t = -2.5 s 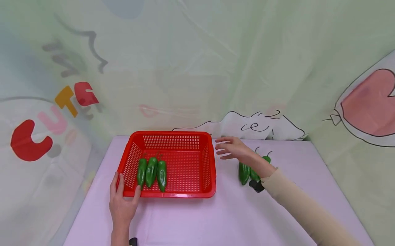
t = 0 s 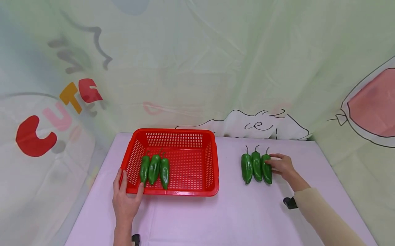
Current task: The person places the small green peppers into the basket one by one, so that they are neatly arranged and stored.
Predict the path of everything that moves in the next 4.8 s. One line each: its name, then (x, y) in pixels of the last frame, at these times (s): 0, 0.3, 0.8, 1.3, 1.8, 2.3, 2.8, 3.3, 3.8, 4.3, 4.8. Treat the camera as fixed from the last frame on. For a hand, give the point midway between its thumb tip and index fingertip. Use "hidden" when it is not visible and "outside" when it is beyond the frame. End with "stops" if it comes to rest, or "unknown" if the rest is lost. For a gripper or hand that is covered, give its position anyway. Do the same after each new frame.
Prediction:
small green pepper: (267, 169) (265, 168) (265, 162) (253, 151) (218, 145) (190, 147) (173, 155) (169, 162) (168, 164) (173, 167) (174, 168)
right hand: (277, 158) (275, 157) (276, 151) (262, 139) (227, 131) (198, 134) (181, 143) (176, 152) (176, 153) (181, 157) (183, 155)

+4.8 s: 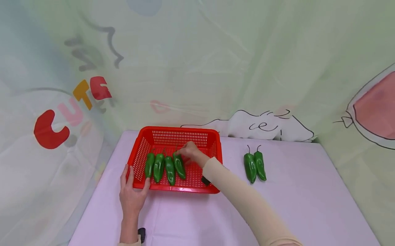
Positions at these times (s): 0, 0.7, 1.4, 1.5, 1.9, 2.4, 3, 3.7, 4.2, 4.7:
small green pepper: (260, 165) (260, 165) (260, 165) (260, 165) (260, 165) (260, 165) (259, 165) (258, 158) (248, 151) (228, 145)
right hand: (187, 153) (200, 140) (250, 134) (257, 136) (274, 147) (271, 153) (267, 155) (267, 148) (257, 140) (237, 133)

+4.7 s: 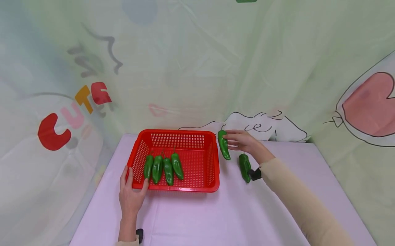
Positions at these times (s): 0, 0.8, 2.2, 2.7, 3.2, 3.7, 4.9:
small green pepper: (223, 145) (191, 147) (184, 165) stops
right hand: (233, 134) (200, 136) (192, 155) (195, 153) (200, 141) (222, 135) (253, 155)

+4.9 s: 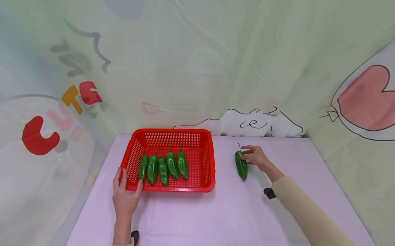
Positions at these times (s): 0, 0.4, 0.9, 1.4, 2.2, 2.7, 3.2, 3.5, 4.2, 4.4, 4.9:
small green pepper: (241, 165) (241, 165) (240, 164) (232, 150) (208, 145) (191, 150) (186, 154) (188, 156) (188, 161) (188, 162) (188, 165)
right hand: (250, 152) (248, 155) (250, 153) (243, 140) (217, 134) (200, 139) (194, 143) (195, 145) (195, 149) (196, 151) (195, 154)

